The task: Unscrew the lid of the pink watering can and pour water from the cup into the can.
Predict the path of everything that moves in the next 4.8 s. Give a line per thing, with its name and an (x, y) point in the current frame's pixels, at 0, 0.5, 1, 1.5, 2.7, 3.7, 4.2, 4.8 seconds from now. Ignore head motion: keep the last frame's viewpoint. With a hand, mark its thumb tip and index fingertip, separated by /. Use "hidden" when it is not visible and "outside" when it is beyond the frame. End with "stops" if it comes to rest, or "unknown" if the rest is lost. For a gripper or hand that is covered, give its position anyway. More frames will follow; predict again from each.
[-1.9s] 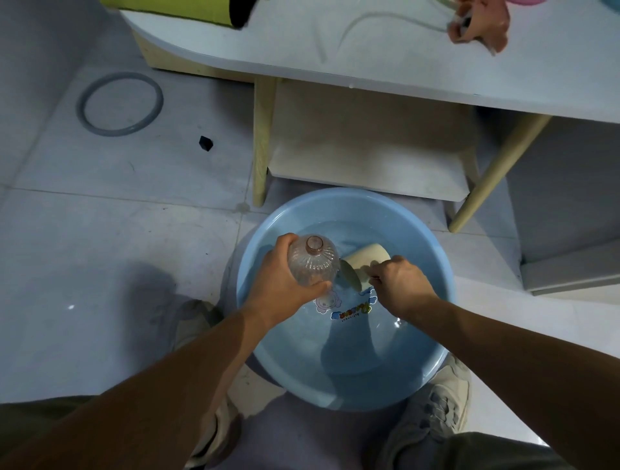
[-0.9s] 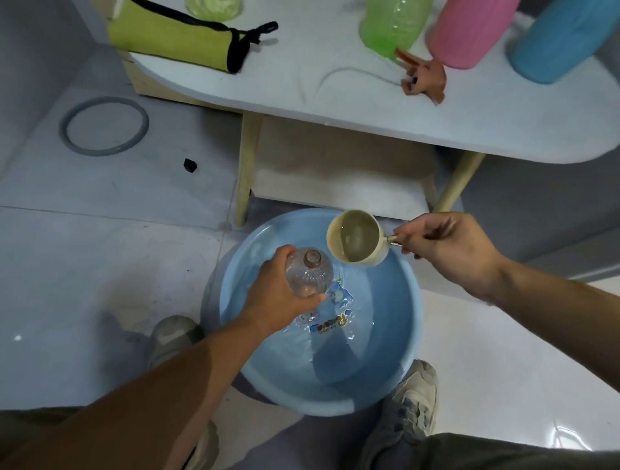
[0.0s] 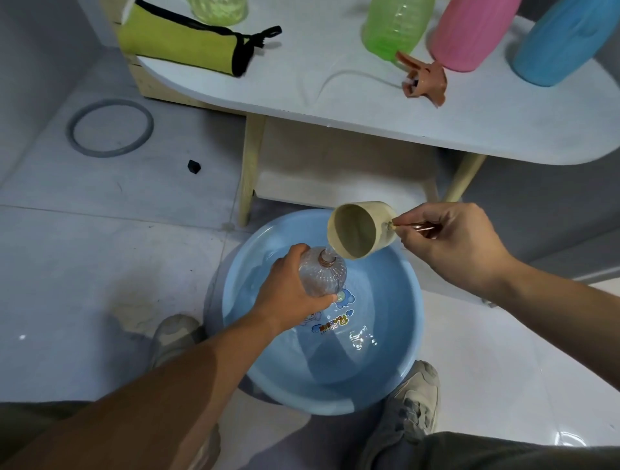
translucent pink ribbed spray bottle: (323, 272) (319, 271) (318, 271) (318, 271) (319, 271) (315, 249) (347, 187) (355, 16)
cream cup with metal handle: (361, 229) (359, 219) (364, 217) (361, 214) (364, 211) (361, 285) (400, 24) (400, 24)
left hand: (340, 300)/(312, 250) (337, 298)/(309, 250) (335, 298)/(308, 250) (336, 298)/(309, 249) (336, 298)/(309, 251) (331, 276)/(306, 224) (366, 232)/(339, 158) (390, 46)/outside
right hand: (400, 228)/(391, 226) (397, 226)/(389, 221) (396, 227)/(386, 221) (394, 229)/(383, 224) (388, 230)/(377, 222) (362, 281)/(361, 283) (385, 230)/(386, 234) (435, 23)/(447, 67)

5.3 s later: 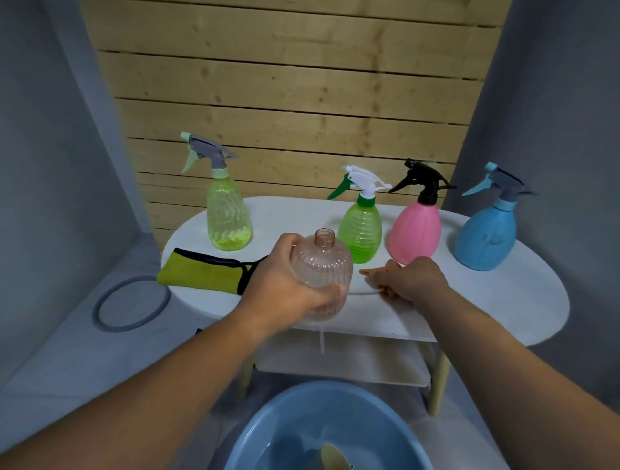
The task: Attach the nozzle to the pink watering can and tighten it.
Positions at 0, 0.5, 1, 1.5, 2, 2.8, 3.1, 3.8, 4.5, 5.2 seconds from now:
salmon-pink spray nozzle with tube: (386, 283) (403, 251) (450, 171) (441, 175) (411, 198) (325, 215) (323, 219) (326, 220) stops
left hand: (346, 292)/(312, 246) (340, 295)/(309, 253) (344, 302)/(315, 261) (342, 303)/(314, 259) (343, 303)/(316, 259) (342, 297)/(316, 250) (341, 295)/(319, 250) (346, 297)/(316, 255) (355, 302)/(316, 250) (353, 299)/(317, 251)
right hand: (369, 275)/(385, 283) (396, 251)/(396, 246) (442, 163)/(445, 170) (432, 171)/(436, 174) (402, 193)/(406, 188) (320, 234)/(324, 222) (322, 248)/(316, 218) (328, 247)/(321, 213) stops

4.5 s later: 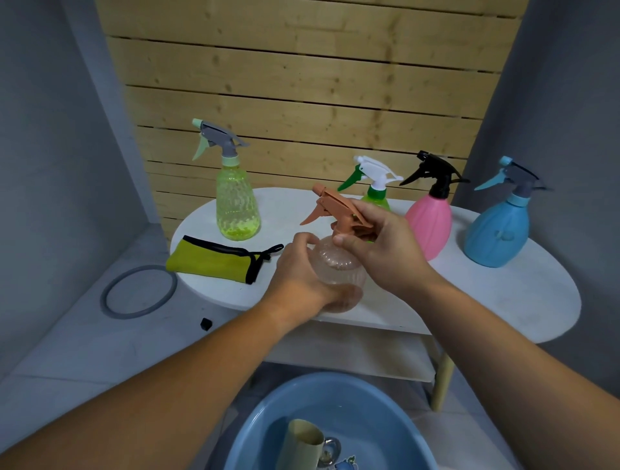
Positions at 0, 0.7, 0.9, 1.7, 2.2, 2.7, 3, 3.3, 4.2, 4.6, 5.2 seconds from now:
left hand: (364, 294)/(326, 241) (362, 290)/(326, 242) (357, 291)/(335, 230) (352, 272)/(327, 241) (357, 275)/(324, 227) (358, 284)/(332, 232) (361, 279)/(336, 237) (366, 275)/(330, 242) (364, 279)/(324, 241) (362, 278)/(325, 235) (358, 285)/(335, 248)
right hand: (335, 237)/(332, 202) (334, 238)/(332, 203) (334, 239)/(335, 205) (337, 229)/(345, 195) (343, 215)/(339, 219) (349, 217)/(344, 218) (349, 216)/(345, 216) (350, 218)/(344, 216) (347, 227)/(349, 227) stops

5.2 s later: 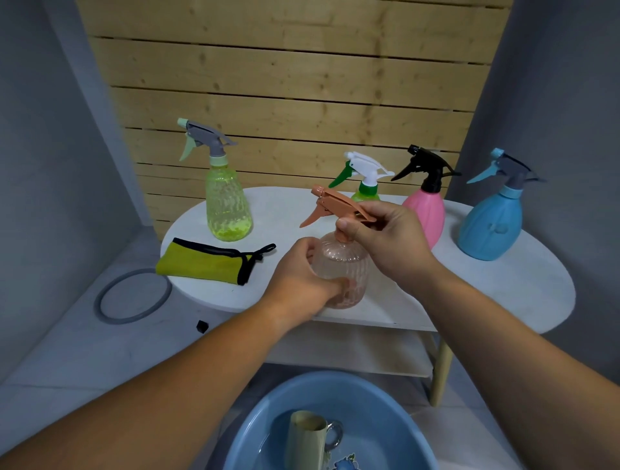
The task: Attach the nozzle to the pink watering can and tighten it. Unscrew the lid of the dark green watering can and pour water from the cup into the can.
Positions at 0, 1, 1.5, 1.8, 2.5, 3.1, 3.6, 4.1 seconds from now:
translucent pink ribbed spray bottle: (340, 269) (303, 229) (278, 205) (283, 210) stops
salmon-pink spray nozzle with tube: (337, 206) (300, 157) (271, 144) (275, 153) (275, 162) stops
green ribbed spray bottle: (365, 198) (365, 198) (365, 198) (365, 198) (365, 198) (365, 198) (363, 219) (364, 224)
left hand: (351, 283)/(327, 246) (317, 241)/(293, 209) (290, 207)/(273, 185) (293, 211)/(278, 193) (296, 212)/(276, 203) (319, 224)/(301, 211) (373, 224)/(357, 211) (379, 227)/(366, 203)
right hand: (340, 224)/(341, 220) (300, 186)/(304, 169) (273, 164)/(274, 144) (277, 173)/(280, 155) (270, 177)/(289, 154) (361, 176)/(364, 188) (369, 189)/(375, 191) (366, 181)/(375, 187)

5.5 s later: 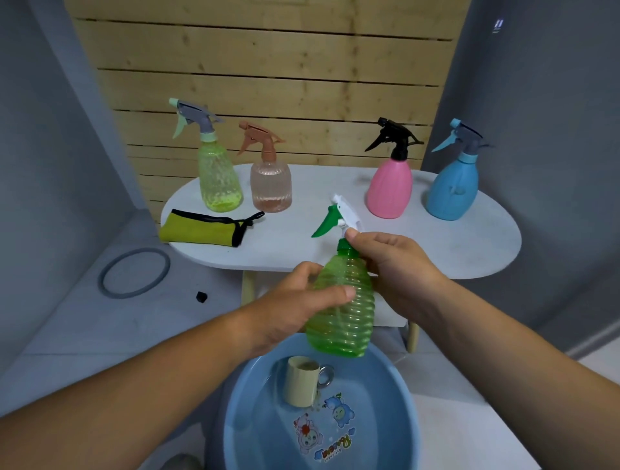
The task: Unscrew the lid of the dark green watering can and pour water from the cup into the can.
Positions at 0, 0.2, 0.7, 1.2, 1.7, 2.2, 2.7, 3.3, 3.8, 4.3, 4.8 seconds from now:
green ribbed spray bottle: (343, 305) (347, 303) (351, 302) (344, 301) (345, 304) (324, 318) (281, 310) (291, 300) (290, 352) (288, 393) (291, 399)
white and green spray nozzle: (342, 217) (343, 215) (347, 217) (350, 216) (344, 219) (363, 204) (357, 214) (344, 216) stops
left hand: (359, 295)/(343, 278) (372, 305)/(348, 276) (376, 310)/(358, 275) (353, 291)/(346, 275) (376, 303)/(355, 278) (335, 318)/(332, 292) (292, 307)/(290, 288) (302, 298)/(297, 280) (304, 370)/(290, 333) (300, 406)/(287, 373) (298, 409)/(289, 375)
right hand: (344, 231)/(339, 246) (340, 228)/(340, 246) (346, 228)/(347, 241) (347, 226)/(346, 239) (343, 231)/(348, 244) (357, 210)/(360, 225) (347, 210)/(351, 227) (341, 220)/(344, 230) (341, 347)/(341, 358) (318, 373)/(326, 359) (308, 367)/(313, 372)

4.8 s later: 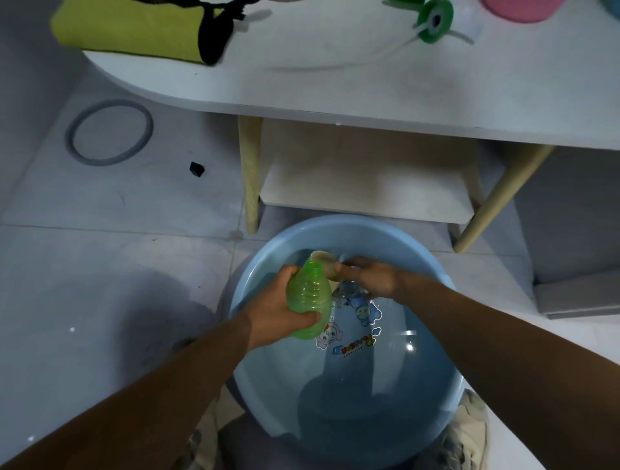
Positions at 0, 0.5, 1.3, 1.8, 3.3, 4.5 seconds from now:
cream cup with metal handle: (325, 269) (328, 278) (353, 305) (351, 302) (370, 329) (396, 325)
green ribbed spray bottle: (309, 299) (309, 309) (305, 317) (304, 322) (319, 311) (332, 303)
left hand: (319, 316)/(308, 276) (319, 323)/(307, 285) (316, 335)/(302, 290) (314, 339)/(301, 295) (329, 340)/(317, 285) (343, 331)/(329, 274)
right hand: (333, 266)/(337, 270) (350, 264)/(346, 275) (365, 295)/(363, 304) (359, 303)/(357, 300) (423, 290)/(415, 292) (456, 271)/(435, 268)

